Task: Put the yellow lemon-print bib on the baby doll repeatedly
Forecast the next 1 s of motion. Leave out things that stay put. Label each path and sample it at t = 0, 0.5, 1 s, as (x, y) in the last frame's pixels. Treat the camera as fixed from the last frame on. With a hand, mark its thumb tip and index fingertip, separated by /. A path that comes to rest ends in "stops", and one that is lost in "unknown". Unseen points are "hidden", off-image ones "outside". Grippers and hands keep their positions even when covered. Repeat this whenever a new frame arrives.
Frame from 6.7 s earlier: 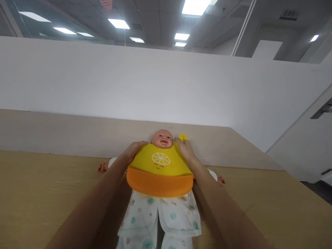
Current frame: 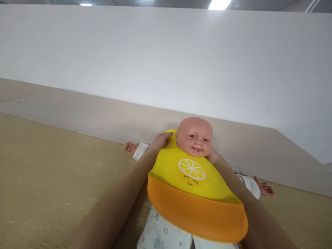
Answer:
left hand: (174, 132)/(167, 138) (176, 133)/(168, 141) (176, 134)/(174, 137)

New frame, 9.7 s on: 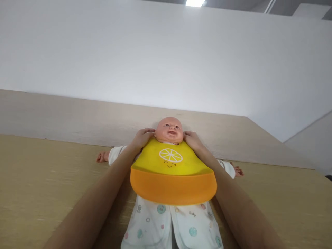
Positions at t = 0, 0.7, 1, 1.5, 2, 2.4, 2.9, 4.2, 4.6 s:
yellow lemon-print bib: (172, 171) (168, 162) stops
left hand: (155, 135)/(156, 132) (147, 144)/(146, 135) (146, 146)/(146, 141) (121, 163)/(132, 153) (116, 163)/(127, 152) (125, 166)/(134, 156) (127, 166)/(133, 156) (122, 164)/(131, 155) (127, 166)/(131, 158)
right hand: (181, 138)/(179, 139) (188, 147)/(186, 139) (187, 148)/(185, 139) (211, 166)/(206, 161) (215, 171)/(214, 169) (215, 173)/(208, 162) (212, 173)/(205, 161) (216, 170)/(205, 160) (213, 170)/(206, 160)

